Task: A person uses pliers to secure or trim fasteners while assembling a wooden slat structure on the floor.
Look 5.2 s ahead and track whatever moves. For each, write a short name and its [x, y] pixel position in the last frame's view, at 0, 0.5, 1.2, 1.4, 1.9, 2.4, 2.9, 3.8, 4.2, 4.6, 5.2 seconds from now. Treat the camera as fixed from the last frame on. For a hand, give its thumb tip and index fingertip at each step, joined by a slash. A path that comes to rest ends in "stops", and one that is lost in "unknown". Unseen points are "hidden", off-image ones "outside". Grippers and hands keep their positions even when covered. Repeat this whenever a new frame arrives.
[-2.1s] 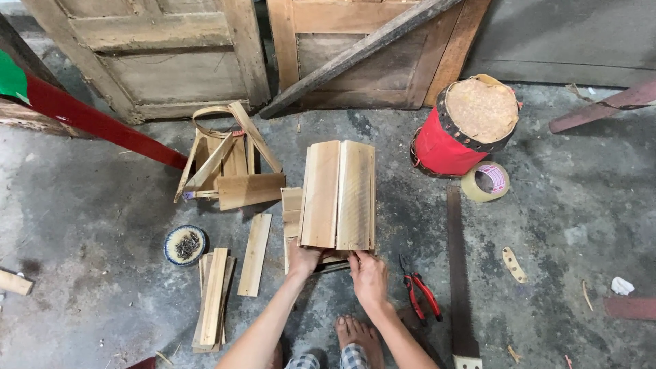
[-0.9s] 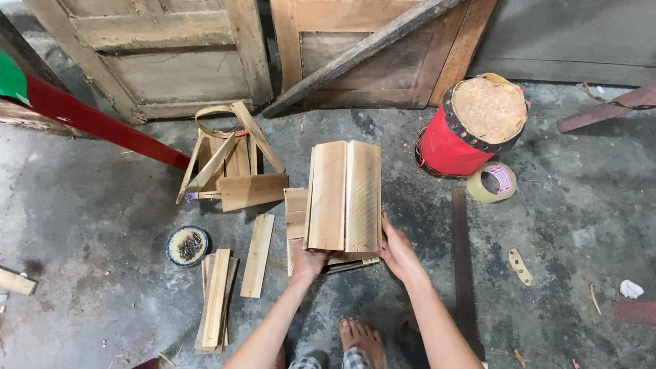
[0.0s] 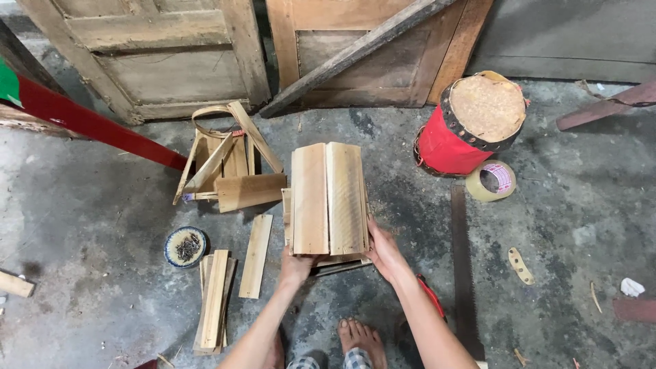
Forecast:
wooden slat cylinder: [329, 199] [339, 196] [348, 197] [347, 196] [338, 198] stops
left hand: [318, 246]/[311, 240] [324, 244]/[321, 240] [319, 242]/[319, 241] [318, 241]/[320, 239] [321, 253]/[322, 253] [322, 247]/[320, 242] [322, 249]/[321, 249] [326, 250]/[323, 249] [324, 251]/[322, 252] [320, 252]/[316, 252] [321, 254]/[324, 248]
right hand: [367, 215]/[358, 223] [380, 220]/[369, 223] [382, 227]/[375, 223] [380, 231]/[375, 228] [380, 221]/[373, 220] [382, 220]/[375, 219] [378, 220]/[372, 218] [382, 222]/[374, 218] [379, 222]/[372, 220] [379, 223]/[373, 221] [366, 256]/[371, 241]

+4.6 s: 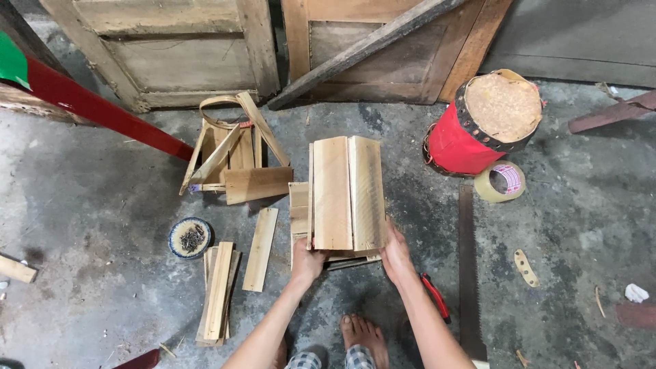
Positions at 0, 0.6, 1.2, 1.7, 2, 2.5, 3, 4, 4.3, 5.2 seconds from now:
right hand: [388, 219]/[381, 217] [374, 252]/[380, 237] [365, 247]/[372, 237] [388, 204]/[378, 205] [386, 200]/[374, 208] [389, 195]/[378, 203] [385, 182]/[373, 194] [448, 316]/[450, 303] [437, 346]/[450, 330] [430, 311]/[452, 291]

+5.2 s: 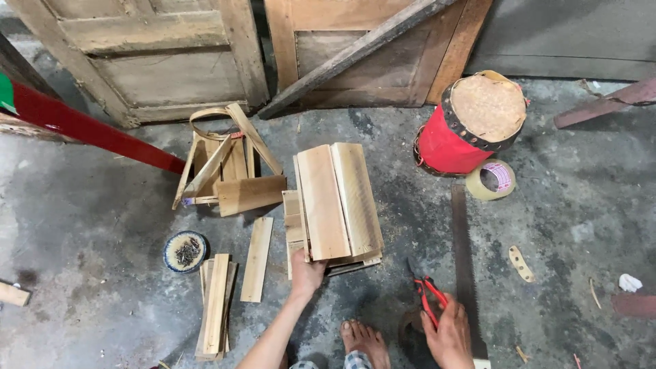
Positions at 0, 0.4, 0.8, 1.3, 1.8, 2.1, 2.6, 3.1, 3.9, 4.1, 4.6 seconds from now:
red-handled pliers: [428, 296] [366, 282] [366, 278] stops
right hand: [425, 317]/[446, 296] [364, 303]/[376, 268] [362, 298]/[376, 264] [360, 294]/[374, 260] [360, 294]/[372, 261] [360, 292]/[372, 261] [361, 294]/[380, 262] [360, 298]/[371, 261] stops

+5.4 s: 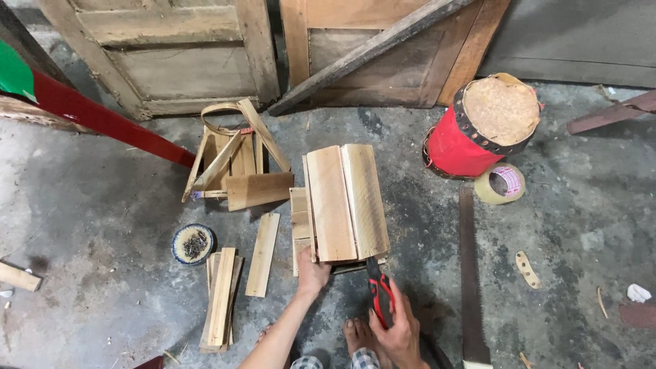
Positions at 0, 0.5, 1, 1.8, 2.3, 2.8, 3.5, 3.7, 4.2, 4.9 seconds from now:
red-handled pliers: [380, 292] [377, 298] [367, 276] [373, 276] [369, 279] [372, 273] [368, 274] [369, 276] [367, 273] [444, 315]
right hand: [375, 315]/[392, 281] [373, 320]/[387, 282] [364, 287]/[375, 256] [361, 290]/[379, 259] [361, 291]/[374, 259] [365, 286]/[378, 255] [362, 287]/[376, 256] [363, 288]/[377, 258] [360, 288]/[374, 258] [438, 335]/[457, 306]

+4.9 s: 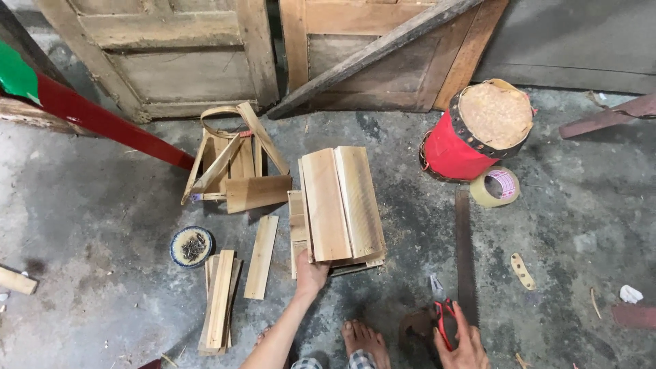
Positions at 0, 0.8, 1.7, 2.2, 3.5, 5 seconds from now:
wooden slat cylinder: [341, 205] [344, 201] [345, 190] [346, 186] [355, 186] [357, 179]
red-handled pliers: [445, 316] [449, 299] stops
left hand: [328, 258]/[325, 252] [328, 255]/[326, 250] [340, 244]/[340, 250] [340, 238]/[342, 240] [340, 239]/[337, 241] [341, 227]/[340, 226]
right hand: [439, 336]/[457, 307] [365, 257]/[364, 247] [363, 238]/[364, 239] [364, 233]/[365, 238] [363, 238]/[364, 239] [385, 197]/[369, 198]

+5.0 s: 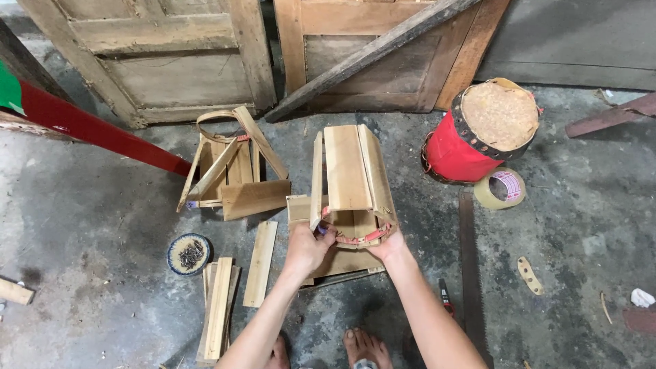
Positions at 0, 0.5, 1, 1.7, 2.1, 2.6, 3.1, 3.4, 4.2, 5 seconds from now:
wooden slat cylinder: [353, 184] [351, 186] [354, 189] [336, 196] [344, 206] [336, 209] stops
red-handled pliers: [447, 303] [447, 303] [447, 303] [447, 303] [447, 303] [447, 303] [447, 303] [447, 303] [447, 303] [456, 323]
left hand: [336, 236]/[335, 234] [334, 238]/[333, 238] [338, 241]/[334, 245] [333, 250]/[333, 249] [322, 258]/[323, 254] [323, 268]/[316, 255] [342, 266]/[309, 208] [368, 220]/[357, 187] [359, 221]/[356, 189] [371, 231]/[358, 188]
right hand: [381, 202]/[364, 203] [396, 220]/[379, 221] [377, 197]/[358, 201] [376, 202]/[369, 205] [386, 219]/[383, 212] [356, 231]/[375, 205] [359, 237]/[375, 209] [365, 236]/[377, 208] [441, 368]/[468, 351] [441, 336]/[464, 325]

